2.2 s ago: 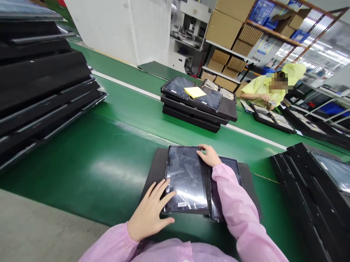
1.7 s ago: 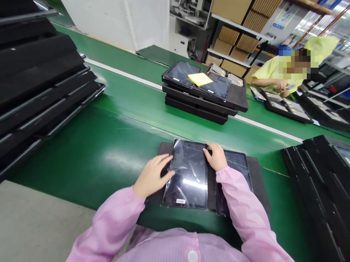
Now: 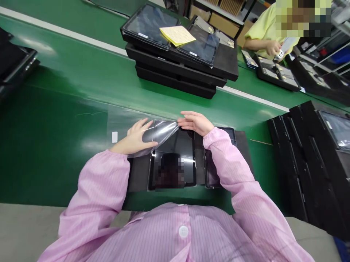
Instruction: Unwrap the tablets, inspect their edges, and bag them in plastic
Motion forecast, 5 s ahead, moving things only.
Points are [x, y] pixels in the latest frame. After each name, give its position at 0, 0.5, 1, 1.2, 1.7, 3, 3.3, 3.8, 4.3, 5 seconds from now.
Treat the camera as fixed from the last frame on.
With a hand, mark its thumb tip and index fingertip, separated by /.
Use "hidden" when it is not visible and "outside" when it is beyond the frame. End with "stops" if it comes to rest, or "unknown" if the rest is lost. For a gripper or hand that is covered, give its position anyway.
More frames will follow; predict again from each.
clear plastic film with white label: [141, 131] [173, 158] [171, 147] stops
clear plastic film with white label: [217, 160] [217, 160] [217, 160] [217, 160] [217, 160] [168, 170] [164, 173] [160, 176] [178, 170] [215, 160]
left hand: [158, 142]/[152, 122] [156, 146]/[165, 135] [177, 173]/[183, 161] [178, 171]/[183, 156] [202, 183]/[198, 184] [191, 169]/[182, 148] [190, 169]/[181, 148] [189, 168]/[183, 149] [187, 169]/[182, 150] [204, 165]/[197, 150]
right hand: [184, 117]/[179, 114] [233, 143]/[234, 138] [229, 164]/[238, 158] [225, 167]/[234, 160] [239, 168]/[241, 159] [192, 204]/[177, 207] [194, 202]/[178, 207] [193, 200]/[178, 204] [209, 195]/[197, 195] [225, 165]/[227, 163]

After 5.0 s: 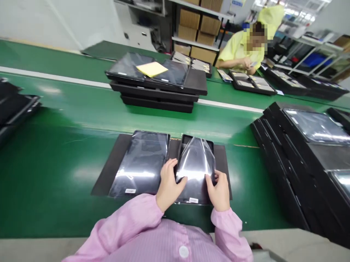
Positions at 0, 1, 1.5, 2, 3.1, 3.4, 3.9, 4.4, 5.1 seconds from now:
black tablet with gray edges: [196, 169] [144, 171] [134, 169] [153, 155] [162, 130] [160, 126] [154, 135] [165, 125] [169, 124]
black tablet with gray edges: [143, 164] hidden hidden [153, 142] [171, 130] [168, 126] [163, 135] [174, 125] [176, 124]
clear plastic film with white label: [195, 170] [146, 172] [136, 170] [154, 161] [161, 136] [158, 133] [153, 142] [162, 134] [165, 133]
left hand: [184, 176]/[178, 162] [129, 160]/[130, 155] [135, 152]/[135, 149] unknown
right hand: [206, 173]/[211, 172] [157, 170]/[168, 159] [157, 160]/[165, 148] [164, 155]/[168, 157] [157, 165]/[172, 122] [158, 168]/[170, 121] [167, 175]/[163, 128] [177, 166]/[174, 123] [184, 152]/[177, 122]

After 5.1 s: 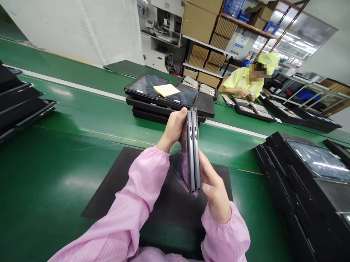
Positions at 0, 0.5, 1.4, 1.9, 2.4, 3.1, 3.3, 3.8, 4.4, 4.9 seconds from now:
black tablet with gray edges: [189, 151] [188, 154] [187, 155] [188, 154] [188, 155] [190, 164] [191, 168] [194, 176] [193, 188] [193, 189]
black tablet with gray edges: [196, 151] [196, 154] [194, 155] [195, 155] [195, 155] [198, 165] [200, 168] [203, 177] [204, 189] [204, 190]
clear plastic film with white label: [182, 158] [180, 160] [180, 161] [181, 160] [182, 160] [183, 168] [184, 171] [188, 178] [188, 189] [188, 190]
left hand: [186, 104]/[189, 125] [188, 105]/[188, 128] [189, 106]/[192, 129] [188, 105]/[194, 128] [186, 104]/[193, 128] [195, 116]/[192, 134] [200, 120]/[195, 138] [207, 131]/[199, 145] [213, 145]/[202, 153] [214, 148]/[202, 155]
right hand: [199, 180]/[194, 148] [191, 188]/[198, 150] [178, 199]/[193, 151] [174, 201]/[195, 149] [186, 199]/[194, 150] [194, 199]/[196, 161] [196, 194]/[198, 163] [197, 193]/[201, 163] [194, 196]/[204, 162] [192, 195]/[205, 162]

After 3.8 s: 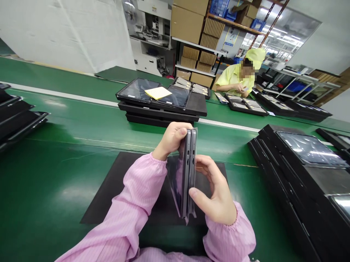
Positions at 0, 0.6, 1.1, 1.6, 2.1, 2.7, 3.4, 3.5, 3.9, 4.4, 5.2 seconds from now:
black tablet with gray edges: [183, 172] [182, 183] [183, 184] [187, 175] [183, 179] [190, 154] [191, 152] [192, 152] [191, 152] [190, 149] [191, 152]
black tablet with gray edges: [192, 172] [193, 183] [193, 184] [199, 175] [193, 179] [205, 155] [210, 153] [210, 153] [210, 152] [207, 148] [208, 153]
clear plastic film with white label: [177, 175] [177, 185] [177, 185] [182, 176] [178, 180] [187, 156] [189, 154] [189, 154] [188, 153] [187, 150] [188, 153]
left hand: [189, 128]/[189, 143] [195, 141]/[191, 150] [196, 143]/[192, 152] [199, 134]/[193, 146] [196, 137]/[192, 148] [196, 121]/[192, 133] [203, 119]/[200, 130] [204, 119]/[200, 130] [203, 120]/[199, 130] [199, 117]/[194, 129] [202, 118]/[195, 131]
right hand: [189, 188]/[189, 160] [185, 191]/[192, 159] [183, 191]/[193, 158] [190, 177]/[195, 152] [182, 185]/[192, 154] [207, 156]/[199, 151] [212, 153]/[203, 154] [212, 154]/[203, 154] [207, 159]/[205, 151] [193, 173]/[199, 146] [209, 177]/[202, 149]

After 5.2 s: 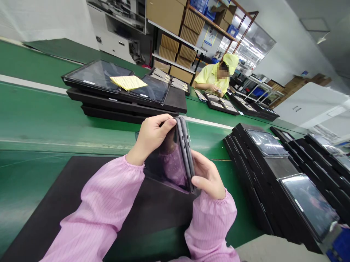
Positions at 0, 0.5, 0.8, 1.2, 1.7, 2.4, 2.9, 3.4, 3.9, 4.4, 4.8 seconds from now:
black tablet with gray edges: [169, 154] [168, 175] [167, 171] [168, 169] [169, 171] [144, 155] [150, 152] [145, 160] [143, 162] [143, 162] [147, 162]
black tablet with gray edges: [188, 154] [184, 177] [182, 172] [184, 170] [194, 171] [156, 153] [161, 150] [155, 158] [153, 160] [154, 160] [157, 159]
clear plastic film with white label: [165, 156] [164, 176] [163, 172] [164, 171] [167, 171] [141, 157] [146, 154] [141, 161] [139, 163] [140, 164] [143, 163]
left hand: [181, 116]/[173, 130] [179, 133]/[172, 145] [176, 127]/[170, 142] [177, 127]/[171, 141] [144, 135]/[150, 138] [133, 98]/[131, 120] [138, 101]/[133, 121] [140, 100]/[144, 120] [142, 100]/[143, 120] [143, 100]/[143, 120] [147, 101]/[140, 121]
right hand: [189, 181]/[182, 150] [183, 181]/[177, 167] [185, 183]/[177, 162] [181, 184]/[176, 160] [182, 175]/[179, 174] [156, 210]/[147, 182] [161, 205]/[154, 187] [153, 217]/[141, 189] [153, 214]/[141, 183] [152, 213]/[142, 184] [156, 213]/[147, 197]

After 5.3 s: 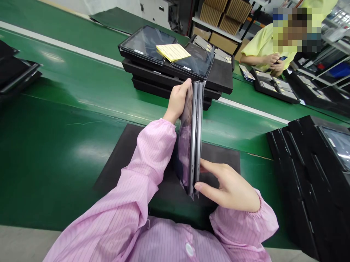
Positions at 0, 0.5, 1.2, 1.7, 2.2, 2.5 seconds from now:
black tablet with gray edges: [189, 138] [189, 139] [190, 144] [190, 143] [188, 148] [190, 153]
black tablet with gray edges: [199, 138] [199, 139] [201, 144] [200, 143] [197, 148] [200, 153]
clear plastic film with white label: [185, 138] [185, 140] [187, 144] [186, 144] [185, 149] [186, 153]
left hand: [190, 77]/[183, 95] [195, 74]/[185, 95] [199, 72]/[188, 96] [197, 71]/[189, 97] [202, 70]/[191, 98] [211, 68]/[198, 101]
right hand: [194, 184]/[183, 163] [193, 187]/[183, 163] [193, 196]/[184, 172] [194, 193]/[184, 169] [192, 198]/[183, 173] [192, 193]/[188, 180]

